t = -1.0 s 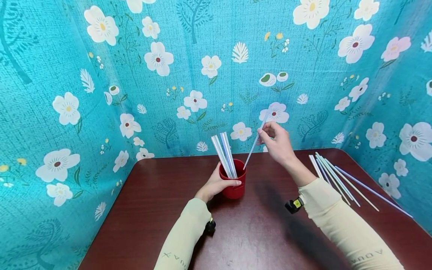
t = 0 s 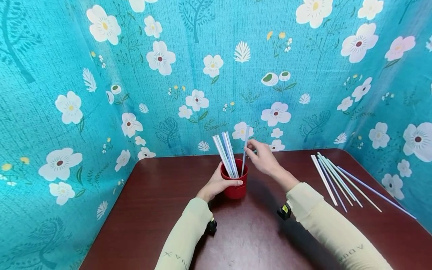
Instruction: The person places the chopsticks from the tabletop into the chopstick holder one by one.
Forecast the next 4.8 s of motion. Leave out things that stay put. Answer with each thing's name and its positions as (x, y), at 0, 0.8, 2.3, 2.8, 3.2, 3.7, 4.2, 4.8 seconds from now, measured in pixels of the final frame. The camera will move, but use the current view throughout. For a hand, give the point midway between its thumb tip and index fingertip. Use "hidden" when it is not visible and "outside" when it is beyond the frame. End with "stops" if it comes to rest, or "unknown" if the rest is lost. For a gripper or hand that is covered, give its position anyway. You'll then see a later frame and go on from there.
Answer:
light blue straw-like chopstick: (244, 154) (234, 156) hidden hidden hidden hidden hidden hidden
right hand: (249, 149) (240, 156) (299, 150) (325, 165) (330, 173) (324, 173) (320, 175) (313, 180)

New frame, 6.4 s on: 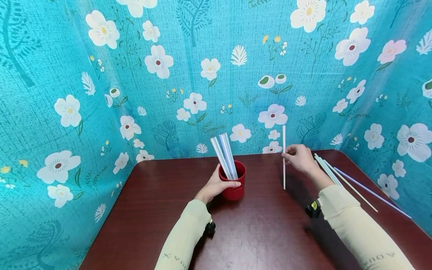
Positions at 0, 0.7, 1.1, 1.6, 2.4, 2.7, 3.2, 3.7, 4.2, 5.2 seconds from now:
white straw-like chopstick: (284, 157) (262, 141) (260, 138) (249, 148) (240, 156) (238, 157) (233, 156) stops
cream-white straw-like chopstick: (315, 164) (315, 164) (315, 164) (315, 164) (315, 164) (315, 164) (315, 164) (315, 164) (319, 173) (323, 183)
right hand: (287, 155) (265, 139) (261, 138) (253, 145) (243, 159) (241, 162) (249, 161) (281, 159) (312, 167) (322, 176)

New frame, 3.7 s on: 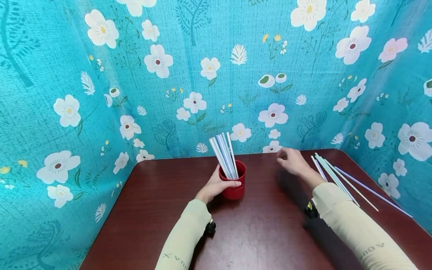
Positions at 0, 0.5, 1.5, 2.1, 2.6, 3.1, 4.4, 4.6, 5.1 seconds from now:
cream-white straw-like chopstick: (322, 175) (322, 178) (322, 183) (312, 182) (303, 183) hidden (253, 136) (249, 141) (244, 149)
right hand: (281, 158) (313, 166) (322, 175) (310, 179) (303, 183) unknown

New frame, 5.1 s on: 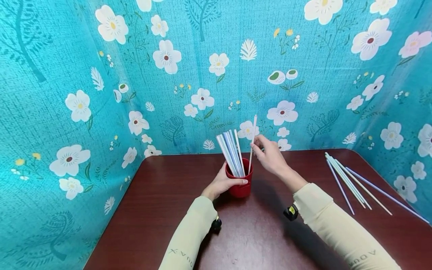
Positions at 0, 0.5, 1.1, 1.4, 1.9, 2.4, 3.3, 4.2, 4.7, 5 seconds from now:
cream-white straw-like chopstick: (252, 148) (248, 154) (245, 156) (241, 154) stops
purple straw-like chopstick: (340, 187) (340, 187) (340, 187) (340, 187) (340, 187) (335, 178) (328, 164) (317, 190) (312, 186) (307, 183)
right hand: (255, 145) (251, 152) (247, 156) (246, 158) (267, 152) (315, 161) (336, 174) (318, 179) (312, 181) (305, 178)

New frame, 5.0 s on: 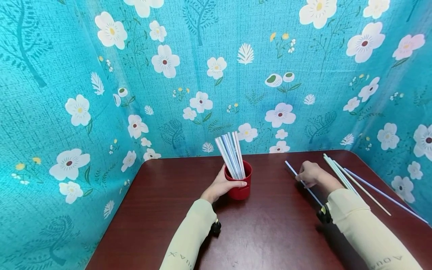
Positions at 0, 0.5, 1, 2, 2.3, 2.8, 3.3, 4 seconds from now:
purple straw-like chopstick: (305, 184) (286, 174) (275, 144) (254, 147) (249, 152) (244, 157) stops
right hand: (303, 179) (287, 164) (280, 138) (259, 141) (252, 148) (246, 156) (255, 154) (311, 160)

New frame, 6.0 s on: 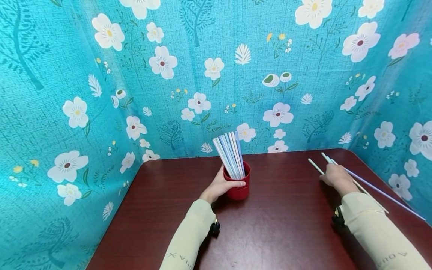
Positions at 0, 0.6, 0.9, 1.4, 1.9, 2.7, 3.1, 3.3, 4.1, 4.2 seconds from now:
pale green straw-like chopstick: (325, 176) (313, 178) (307, 177) (298, 182) (289, 185) (276, 168) (273, 149) (269, 145) (255, 146) (253, 148)
right hand: (330, 178) (318, 179) (308, 179) (295, 181) (285, 181) (277, 157) (279, 138) (280, 130) (261, 138) (259, 139)

